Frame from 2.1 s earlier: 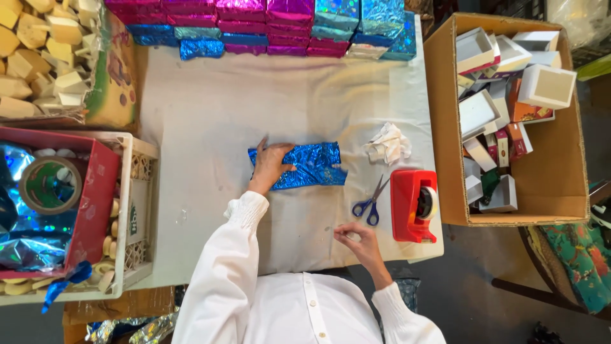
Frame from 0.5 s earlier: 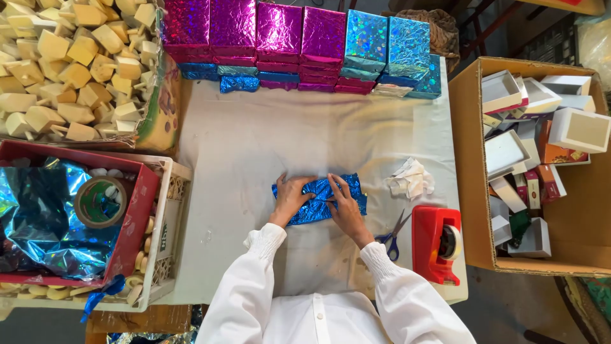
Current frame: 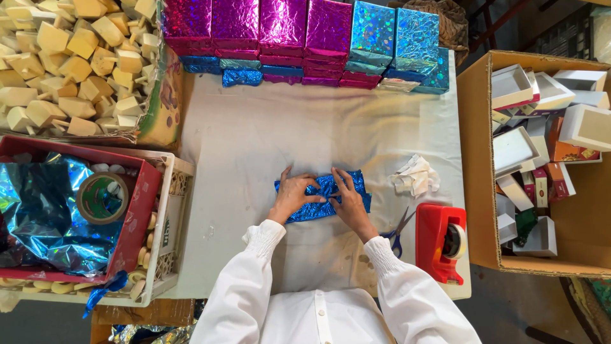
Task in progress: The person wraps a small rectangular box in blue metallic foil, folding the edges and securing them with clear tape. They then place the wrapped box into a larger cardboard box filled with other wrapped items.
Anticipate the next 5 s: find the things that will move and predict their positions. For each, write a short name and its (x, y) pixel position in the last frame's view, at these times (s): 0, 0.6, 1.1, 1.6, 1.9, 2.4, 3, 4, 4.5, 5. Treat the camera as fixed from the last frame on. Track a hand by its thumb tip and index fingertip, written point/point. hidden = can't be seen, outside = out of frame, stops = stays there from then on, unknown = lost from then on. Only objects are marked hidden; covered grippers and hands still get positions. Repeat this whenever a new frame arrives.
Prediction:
small box wrapped in blue foil: (322, 196) (320, 198) (321, 198) (321, 198) (321, 198) (322, 198) (322, 197) (321, 196) (322, 199) (326, 223)
left hand: (324, 198)/(318, 190) (316, 202)/(317, 191) (316, 201)/(316, 190) (316, 202)/(316, 190) (316, 202)/(316, 190) (318, 201)/(317, 190) (317, 200)/(317, 189) (317, 200)/(317, 189) (318, 201)/(318, 190) (314, 217)/(304, 211)
right hand: (330, 200)/(331, 169) (331, 193)/(332, 188) (324, 197)/(323, 195) (324, 203)/(323, 200) (323, 212)/(323, 207) (325, 200)/(324, 194) (323, 200)/(321, 192) (324, 195)/(331, 179) (346, 179)/(349, 174) (348, 232)/(354, 222)

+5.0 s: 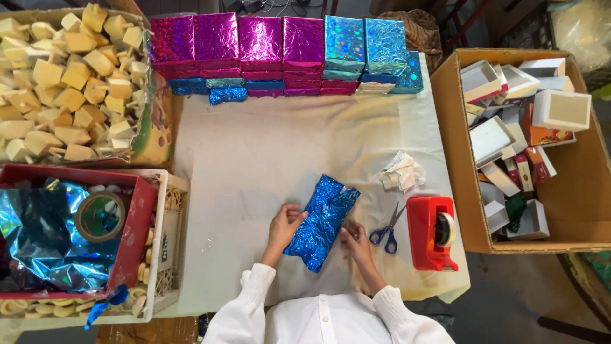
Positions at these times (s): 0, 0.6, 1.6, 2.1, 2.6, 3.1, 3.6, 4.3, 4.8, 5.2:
small box wrapped in blue foil: (322, 222) (331, 197) (332, 218) (316, 213) (322, 211) (317, 213) (317, 213) (321, 206) (316, 205) (314, 206)
brown tape roll: (100, 217) (100, 217) (100, 217) (100, 217) (100, 217) (100, 217) (100, 217) (100, 217) (104, 210) outside
left hand: (308, 216)/(299, 212) (312, 207)/(304, 196) (318, 213)/(313, 205) (305, 205)/(292, 203) (306, 207)/(296, 200) (122, 280)/(117, 283) (162, 267)/(155, 273) (279, 267)/(278, 263) (98, 235)/(99, 227) outside
right hand: (344, 230)/(350, 220) (344, 210)/(349, 197) (369, 212)/(371, 195) (493, 228)/(501, 223) (463, 222)/(471, 217) (347, 224)/(351, 206) (338, 230)/(346, 209) (331, 219)/(343, 204) (325, 219)/(340, 202) (324, 222)/(337, 204)

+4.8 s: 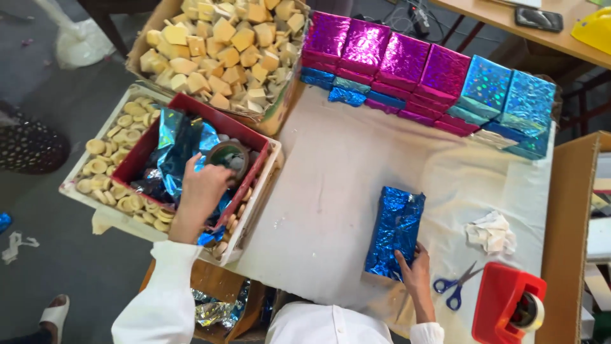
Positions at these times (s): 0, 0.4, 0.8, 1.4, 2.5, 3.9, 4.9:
small box wrapped in blue foil: (395, 233) (394, 234) (396, 237) (398, 241) (410, 228) (415, 240) (406, 243)
brown tape roll: (227, 161) (3, 92) hidden hidden hidden hidden hidden
left hand: (224, 180)/(226, 174) outside unknown
right hand: (397, 251)/(417, 241) (396, 253)/(414, 241) (397, 257)/(417, 246) (399, 258)/(421, 248) (442, 244)/(428, 237) (440, 244)/(435, 238) (427, 244)/(435, 229)

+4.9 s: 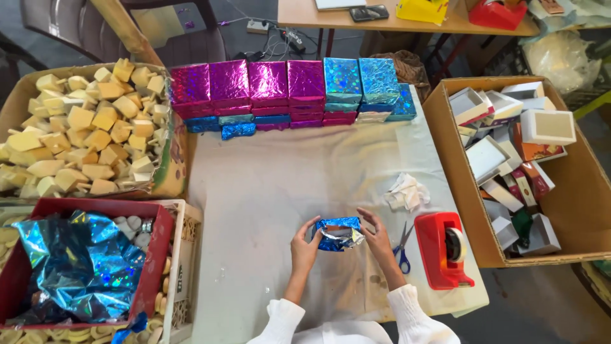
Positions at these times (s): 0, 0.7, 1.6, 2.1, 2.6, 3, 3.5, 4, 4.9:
small box wrapped in blue foil: (337, 234) (342, 233) (343, 232) (339, 232) (351, 231) (348, 230) (349, 227) (337, 231) (333, 233)
loose blue holographic foil sheet: (81, 264) (81, 264) (81, 264) (81, 264) (81, 264) (81, 264) (81, 264) (81, 264) (95, 249)
left hand: (321, 231)/(317, 217) (344, 231)/(329, 217) (341, 232)/(327, 232) (304, 224)/(311, 228) (359, 244)/(348, 228) (350, 235)/(346, 233) (361, 236)/(348, 229) (215, 250)/(207, 255) (36, 245)/(24, 239)

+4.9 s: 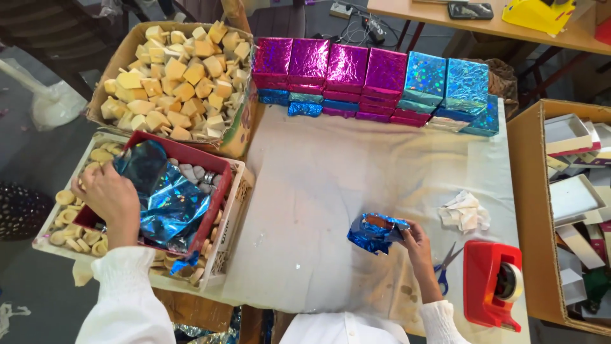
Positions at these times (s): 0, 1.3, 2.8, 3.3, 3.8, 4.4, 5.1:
small box wrapped in blue foil: (375, 233) (380, 232) (387, 230) (388, 230) (382, 230) (386, 230) (389, 230)
loose blue holographic foil sheet: (162, 191) (179, 202) stops
left hand: (120, 176)/(113, 168) (368, 214)/(374, 206) (386, 236)/(386, 223) (382, 226)/(389, 219) (363, 213)/(361, 200) (377, 221)/(374, 218) (388, 229)/(385, 221)
right hand: (404, 228)/(401, 220) (405, 227)/(401, 220) (402, 241)/(409, 227) (401, 239)/(408, 226) (418, 234)/(409, 227) (405, 233)/(409, 225) (399, 241)/(406, 227)

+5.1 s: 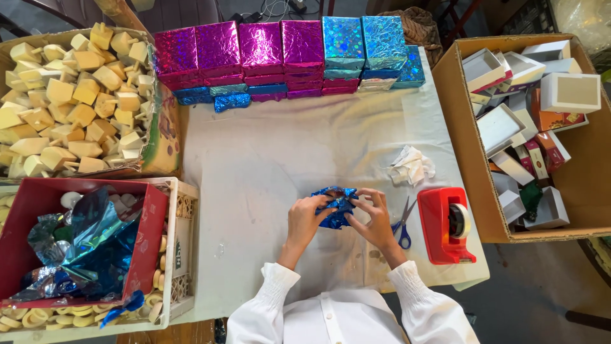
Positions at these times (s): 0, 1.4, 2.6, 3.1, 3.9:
left hand: (334, 207)/(330, 200) (334, 197)/(329, 175) (329, 200)/(320, 179) (323, 201)/(328, 191) (333, 202)/(333, 187)
right hand: (347, 215)/(351, 200) (344, 196)/(361, 174) (343, 197)/(344, 187) (348, 199)/(344, 188) (350, 196)/(346, 188)

